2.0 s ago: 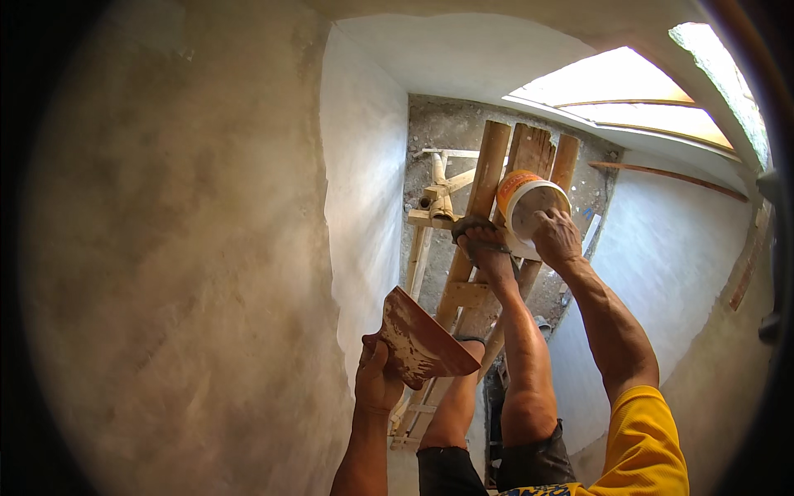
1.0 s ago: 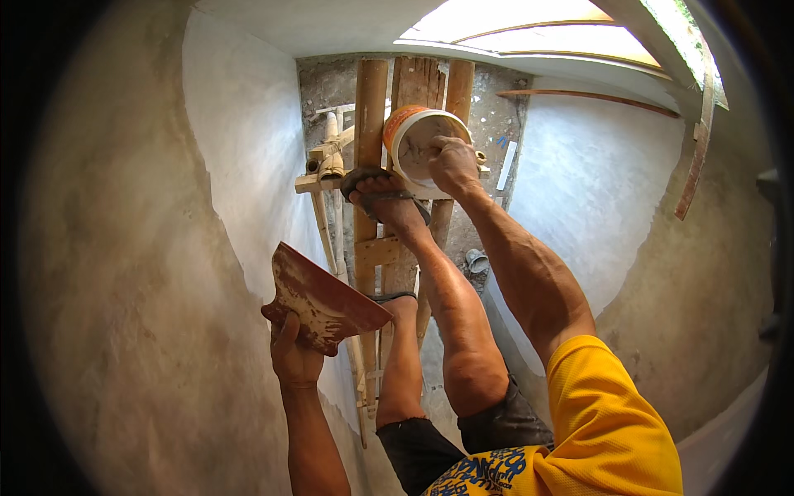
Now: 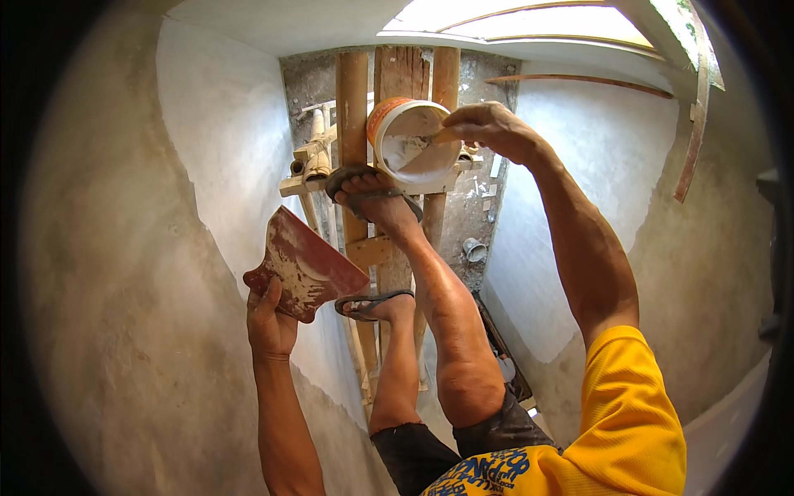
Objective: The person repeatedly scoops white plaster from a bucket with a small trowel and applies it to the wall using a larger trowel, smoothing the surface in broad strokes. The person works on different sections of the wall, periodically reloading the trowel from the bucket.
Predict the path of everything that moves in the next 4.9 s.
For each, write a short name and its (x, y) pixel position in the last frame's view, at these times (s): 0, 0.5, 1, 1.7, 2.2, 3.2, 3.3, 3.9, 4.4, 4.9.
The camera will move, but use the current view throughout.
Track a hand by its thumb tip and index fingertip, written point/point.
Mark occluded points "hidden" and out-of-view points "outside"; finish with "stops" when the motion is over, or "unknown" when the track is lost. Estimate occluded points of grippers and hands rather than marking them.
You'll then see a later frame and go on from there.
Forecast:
wide red plastering scraper: (303, 267) (321, 267) (321, 277) (320, 291) (329, 271) (314, 272) (313, 275) (285, 276) (271, 284) (261, 286)
small wooden-handled trowel: (428, 140) (451, 219) (389, 301) (399, 265) (412, 277) (405, 249) (402, 245) (391, 201) (375, 191) (375, 191)
left hand: (275, 281)/(276, 259) (285, 275)/(290, 252) (283, 276)/(299, 245) (278, 279)/(297, 241) (288, 270)/(304, 237) (277, 270)/(290, 237) (276, 271)/(288, 240) (247, 285)/(249, 259) (238, 296)/(235, 272) (230, 303)/(230, 274)
right hand: (452, 133)/(446, 127) (508, 243)/(491, 223) (450, 316)/(447, 303) (428, 278)/(442, 268) (414, 293)/(391, 283) (436, 274)/(424, 275) (441, 268)/(422, 273) (413, 207)/(406, 215) (400, 231)/(406, 229) (387, 223)/(385, 211)

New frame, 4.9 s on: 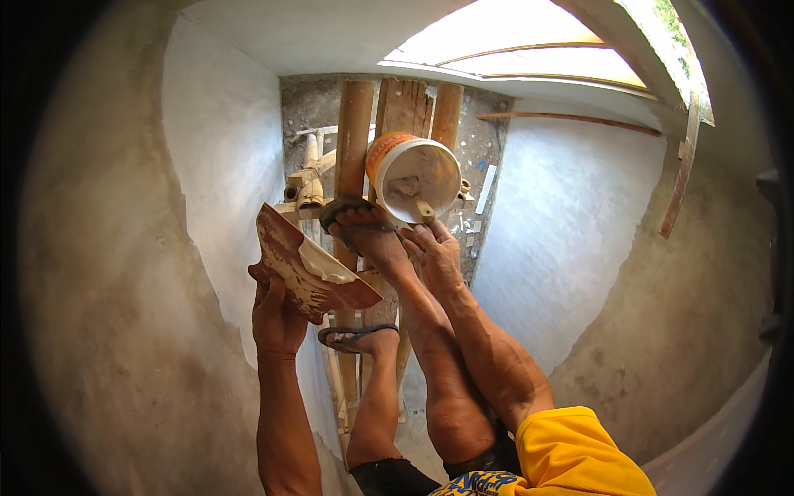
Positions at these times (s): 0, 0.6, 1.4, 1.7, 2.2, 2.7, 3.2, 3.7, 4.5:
wide red plastering scraper: (306, 269) (304, 261) (302, 231) (318, 237) (261, 316) (225, 406) (242, 423) (241, 414) (227, 371)
orange and white plaster bucket: (414, 177) (419, 176) (447, 119) stops
left hand: (272, 282)/(273, 255) (268, 280)/(267, 253) (266, 272)/(265, 240) (285, 283)/(265, 253) (243, 369)/(220, 337) (220, 435)/(197, 403) (242, 449)/(216, 421) (241, 442)/(214, 415) (239, 412)/(213, 374)
right hand: (422, 225)/(418, 216) (427, 221)/(429, 213) (451, 322)/(446, 294) (485, 403)/(479, 375) (487, 412)/(474, 392) (340, 253)/(331, 226) (337, 256)/(330, 231) (339, 292)/(333, 265) (353, 456)/(342, 426)

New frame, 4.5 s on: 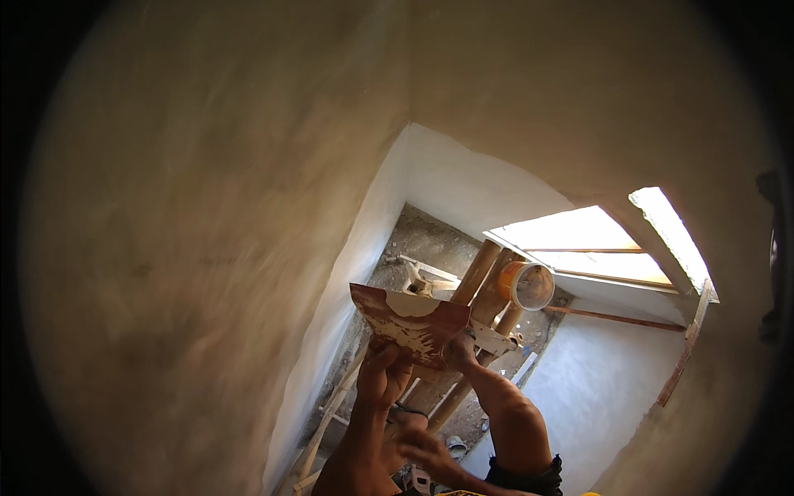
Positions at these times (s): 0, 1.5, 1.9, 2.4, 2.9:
wide red plastering scraper: (408, 325) (483, 218) (476, 206) (469, 176) (464, 192)
left hand: (392, 350)/(389, 325) (130, 455)/(103, 465) (125, 427)/(93, 453) (129, 430)/(97, 462) (122, 426)/(90, 456)
right hand: (406, 439)/(402, 422) (528, 220)/(502, 202) (504, 218)/(491, 199) (490, 185)/(482, 175) (481, 205)/(480, 193)

